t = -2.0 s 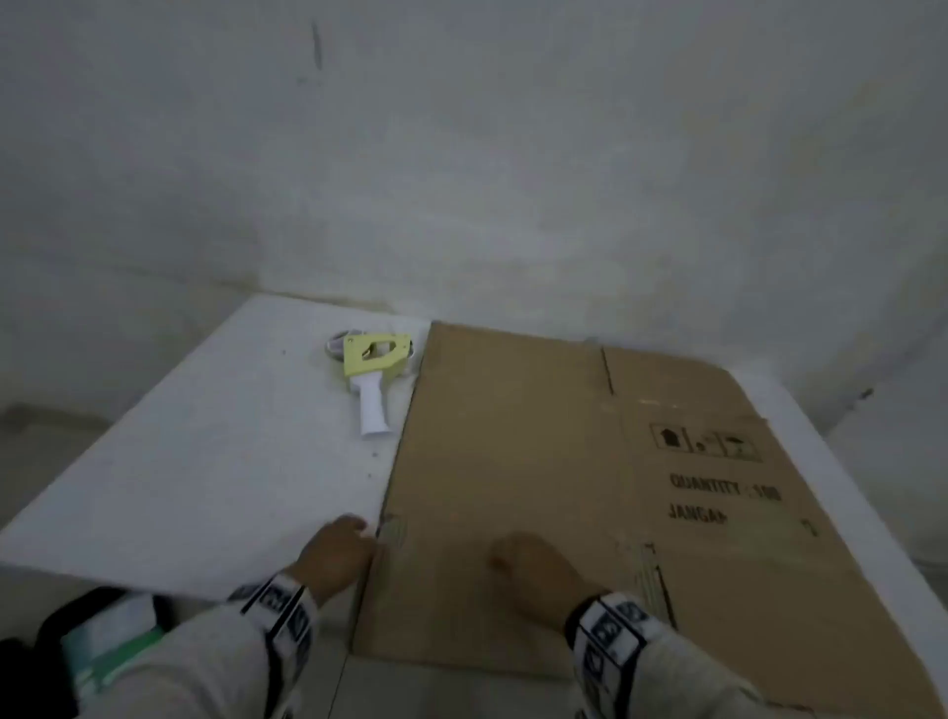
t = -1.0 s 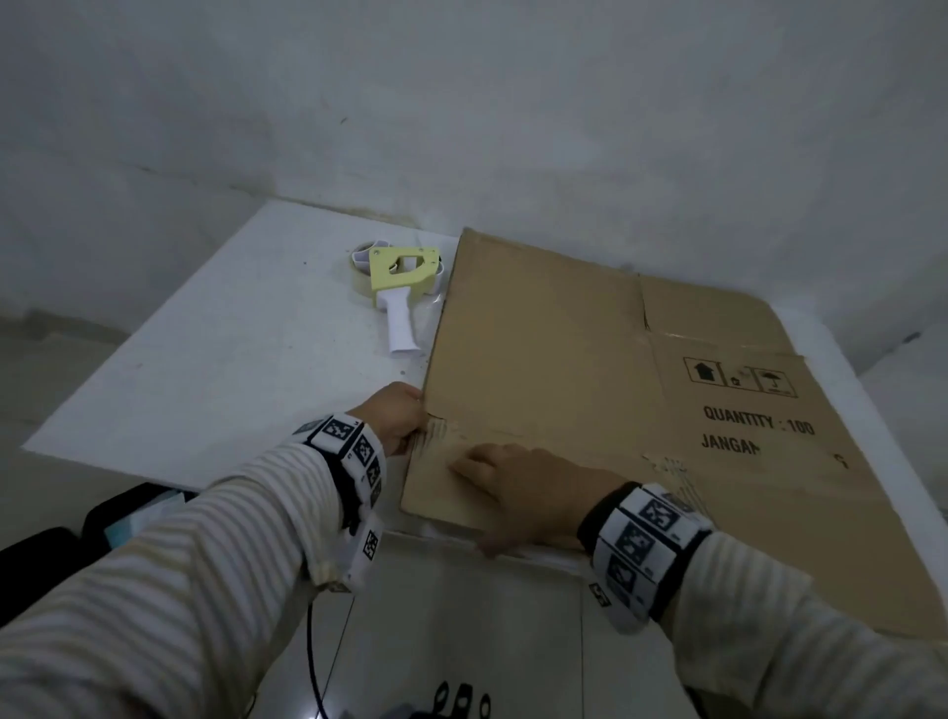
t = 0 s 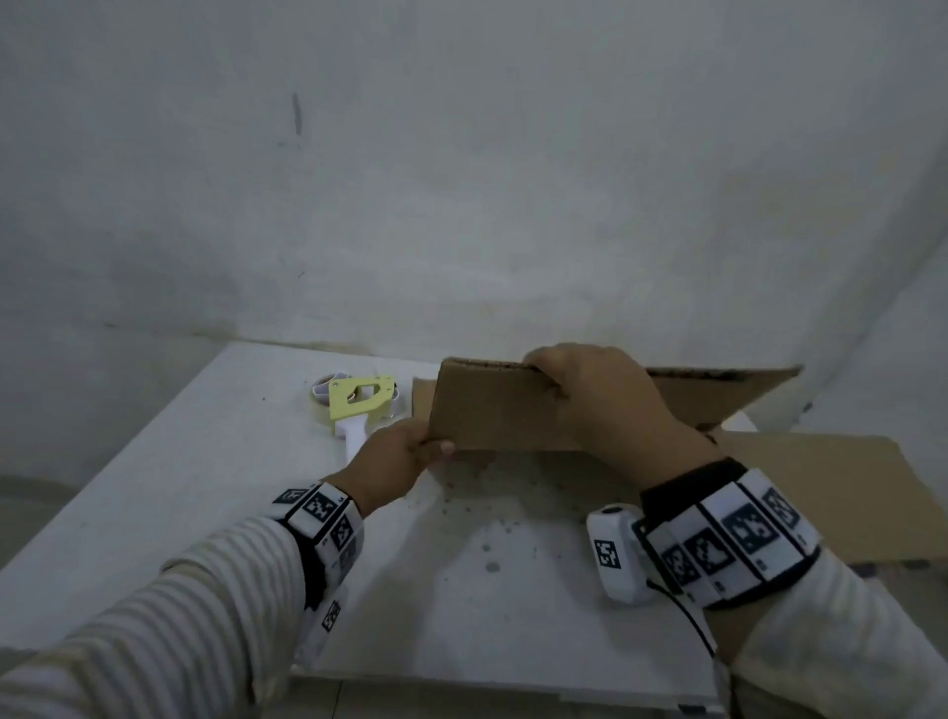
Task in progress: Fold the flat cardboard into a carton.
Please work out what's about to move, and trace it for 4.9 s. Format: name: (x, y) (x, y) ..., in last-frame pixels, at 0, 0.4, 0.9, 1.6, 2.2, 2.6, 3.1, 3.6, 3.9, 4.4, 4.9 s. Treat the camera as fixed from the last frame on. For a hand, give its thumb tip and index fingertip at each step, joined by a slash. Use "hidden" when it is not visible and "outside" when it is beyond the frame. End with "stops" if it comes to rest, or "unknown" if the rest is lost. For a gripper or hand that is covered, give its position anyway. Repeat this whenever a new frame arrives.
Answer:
brown cardboard carton: (652, 437) (624, 383) (620, 395) (606, 399) (600, 399) (601, 398) (596, 417) (607, 405) (628, 409) (632, 404) (624, 412)
left hand: (451, 439)/(446, 454) (492, 365)/(496, 362) (472, 377)/(486, 379) (462, 339)/(467, 367) (455, 347)/(445, 384) (501, 388)/(509, 345) (491, 385)/(494, 340) (622, 365)/(578, 343) (696, 359)/(641, 332) (690, 364)/(642, 339) (691, 370)/(678, 334)
right hand: (553, 381)/(518, 363) (624, 285)/(578, 241) (604, 319)/(588, 298) (604, 387)/(592, 385) (537, 415)/(532, 349) (534, 421)/(530, 370) (643, 374)/(652, 342) (672, 420)/(670, 378) (707, 417)/(699, 376) (735, 329)/(746, 294) (726, 335)/(720, 340)

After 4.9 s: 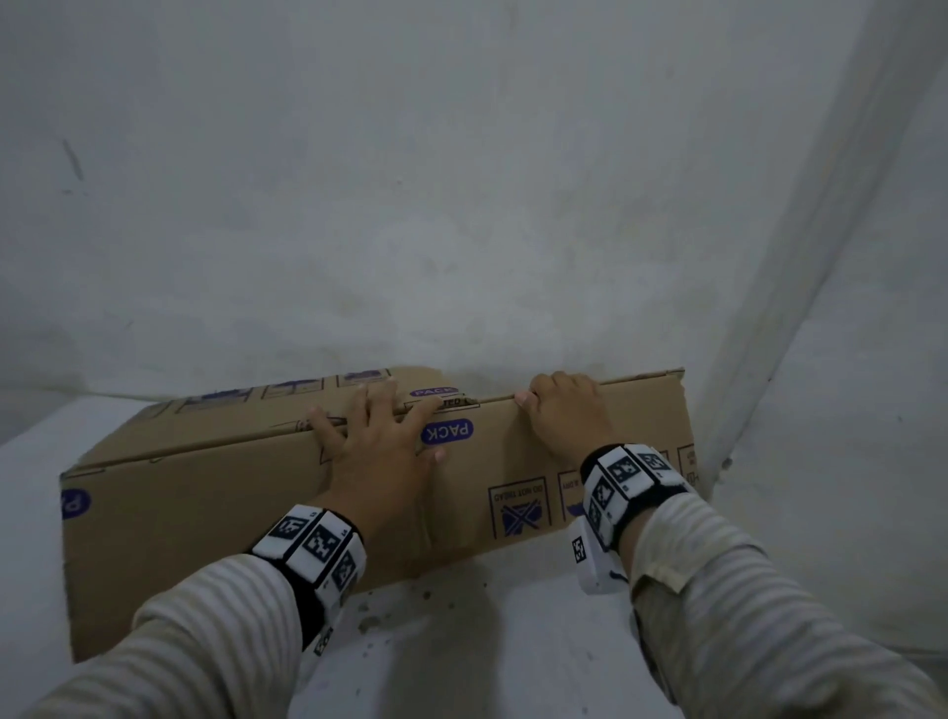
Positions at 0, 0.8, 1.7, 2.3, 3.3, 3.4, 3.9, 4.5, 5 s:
brown cardboard carton: (400, 489) (412, 483) (394, 523) (341, 603) (361, 606) (357, 613) (307, 632) (302, 617) (308, 630)
left hand: (444, 441)/(436, 393) (453, 476)/(433, 485) (321, 516)/(291, 519) (197, 530)/(188, 523) (172, 574)/(156, 563) (171, 576)/(157, 564) (143, 593)/(123, 518) (80, 526)/(140, 537) (159, 511)/(200, 452)
right hand: (524, 390)/(535, 393) (590, 412)/(604, 428) (641, 511)/(670, 538) (600, 604)/(638, 663) (621, 564)/(629, 555) (605, 562)/(620, 553) (231, 677)/(278, 568) (149, 574)/(198, 610) (209, 537)/(260, 478)

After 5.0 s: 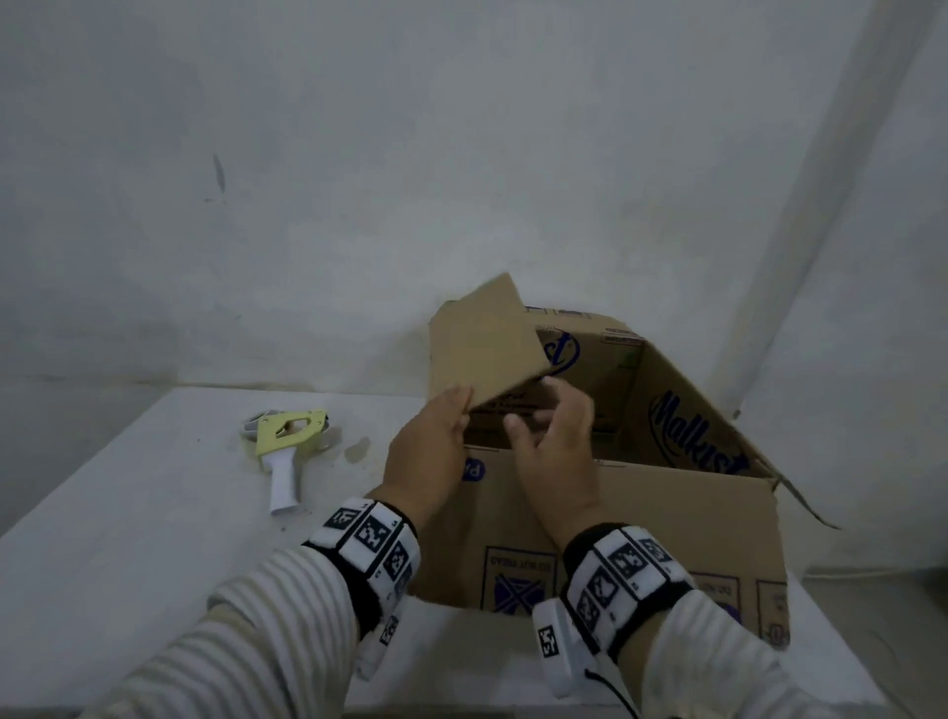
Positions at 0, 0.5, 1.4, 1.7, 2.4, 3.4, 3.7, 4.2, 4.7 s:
brown cardboard carton: (585, 467) (569, 463) (534, 452) (523, 454) (553, 457) (570, 452) (560, 452) (561, 448) (533, 463)
left hand: (460, 411)/(467, 377) (551, 438)/(517, 412) (640, 447)/(579, 414) (623, 459)/(578, 400) (416, 492)/(456, 426) (446, 401)/(429, 428) (450, 411)/(434, 417) (442, 403)/(439, 391) (455, 290)/(457, 285)
right hand: (512, 418)/(534, 382) (561, 436)/(559, 421) (732, 481)/(742, 454) (689, 508)/(684, 482) (541, 622)/(517, 509) (583, 417)/(617, 335) (564, 448)/(580, 402) (567, 429)/(582, 428) (570, 281)/(583, 288)

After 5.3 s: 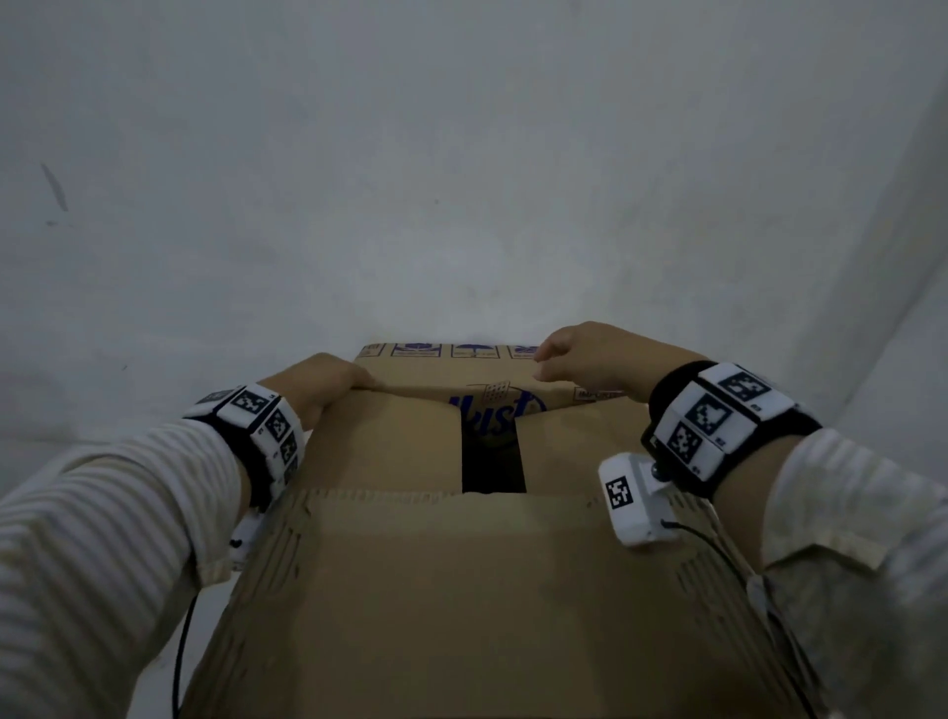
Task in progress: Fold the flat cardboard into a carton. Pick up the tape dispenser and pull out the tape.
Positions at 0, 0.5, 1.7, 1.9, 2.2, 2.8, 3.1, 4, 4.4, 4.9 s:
brown cardboard carton: (489, 549) (475, 528) (426, 682) (281, 533) stops
yellow and white tape dispenser: (153, 544) (153, 544) (153, 544) (153, 544) (153, 544) (153, 544) (158, 538) (166, 505) (173, 500) (139, 437)
left hand: (377, 384)/(373, 394) (352, 358)/(359, 348) (305, 463)/(334, 454) (234, 443)/(268, 435) (114, 475)/(151, 466) (48, 509)/(77, 508) (74, 548)/(91, 556) (111, 535)/(99, 549) (146, 557)/(172, 536) (137, 472)/(119, 480)
right hand: (533, 368)/(534, 359) (503, 345)/(519, 279) (429, 502)/(453, 472) (274, 441)/(319, 420) (127, 458)/(166, 457) (53, 520)/(91, 518) (79, 609)/(127, 602) (165, 520)/(158, 512) (158, 520)/(176, 518) (108, 450)/(125, 471)

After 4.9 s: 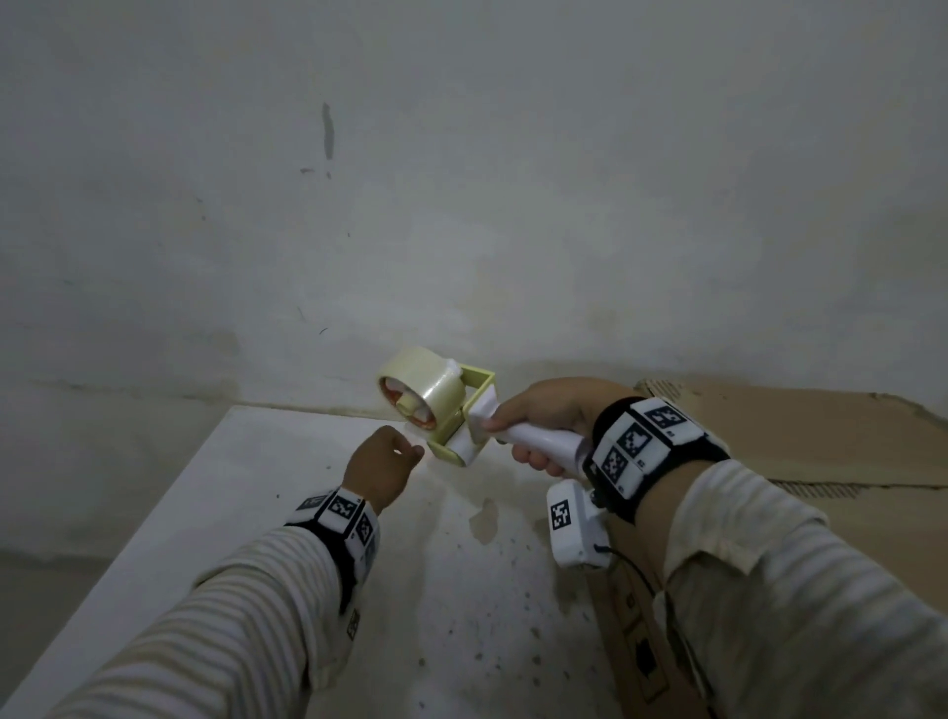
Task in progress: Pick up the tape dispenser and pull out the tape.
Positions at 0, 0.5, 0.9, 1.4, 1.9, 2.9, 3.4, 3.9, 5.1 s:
yellow and white tape dispenser: (462, 412) (453, 393) (467, 384) (475, 379) (465, 375) (483, 356) (522, 321) (552, 303) (807, 342)
left hand: (420, 445)/(404, 452) (375, 422)/(375, 431) (405, 416)/(401, 424) (434, 431)/(427, 447) (413, 435)/(409, 450) (446, 462)/(445, 473) (432, 407)/(426, 439) (433, 448)/(436, 471) (658, 421)/(700, 464)
right hand: (486, 427)/(508, 449) (476, 406)/(490, 432) (476, 401)/(485, 424) (480, 392)/(479, 424) (472, 381)/(468, 411) (486, 353)/(479, 366) (528, 320)/(518, 336) (562, 310)/(549, 343) (825, 377)/(829, 410)

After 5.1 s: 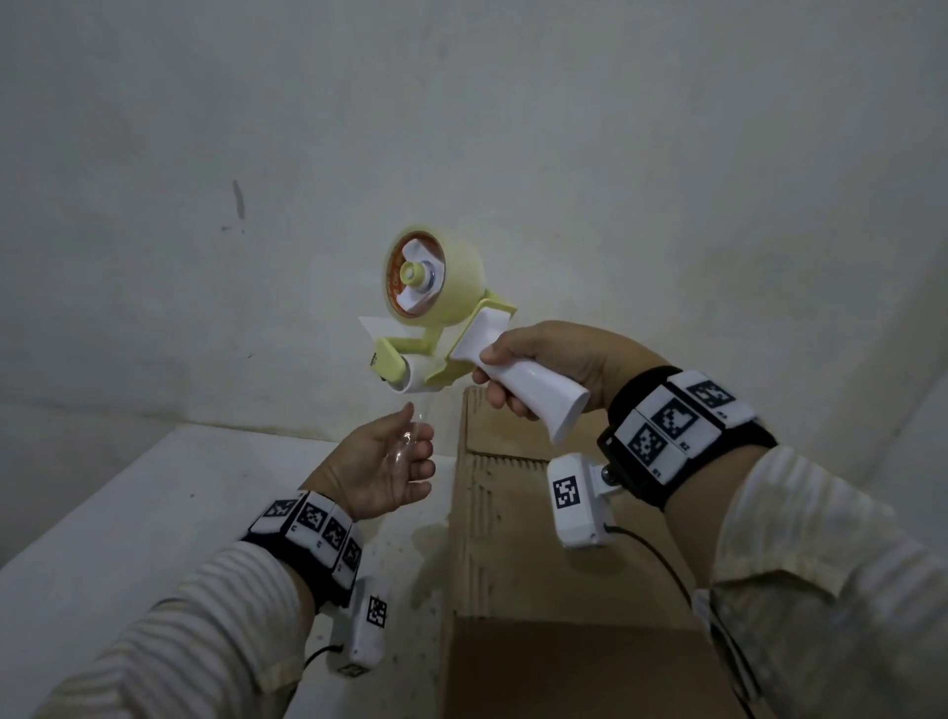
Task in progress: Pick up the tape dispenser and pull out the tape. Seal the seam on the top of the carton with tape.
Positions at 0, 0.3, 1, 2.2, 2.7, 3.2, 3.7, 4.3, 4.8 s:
yellow and white tape dispenser: (452, 326) (454, 348) (447, 361) (468, 395) (469, 397) (477, 403) (479, 398) (512, 400) (533, 400)
left hand: (414, 404)/(432, 435) (424, 428)/(433, 450) (435, 435)/(435, 449) (457, 470)/(464, 489) (444, 519)/(435, 538) (472, 491)/(488, 505) (472, 477)/(478, 463) (510, 486)/(498, 486) (495, 485)/(471, 487)
right hand: (482, 355)/(482, 380) (498, 393)/(497, 404) (488, 412)/(498, 414) (553, 429)/(547, 427) (551, 445)/(547, 436) (555, 450)/(552, 448) (551, 445)/(549, 447) (560, 447)/(571, 460) (592, 457)/(594, 455)

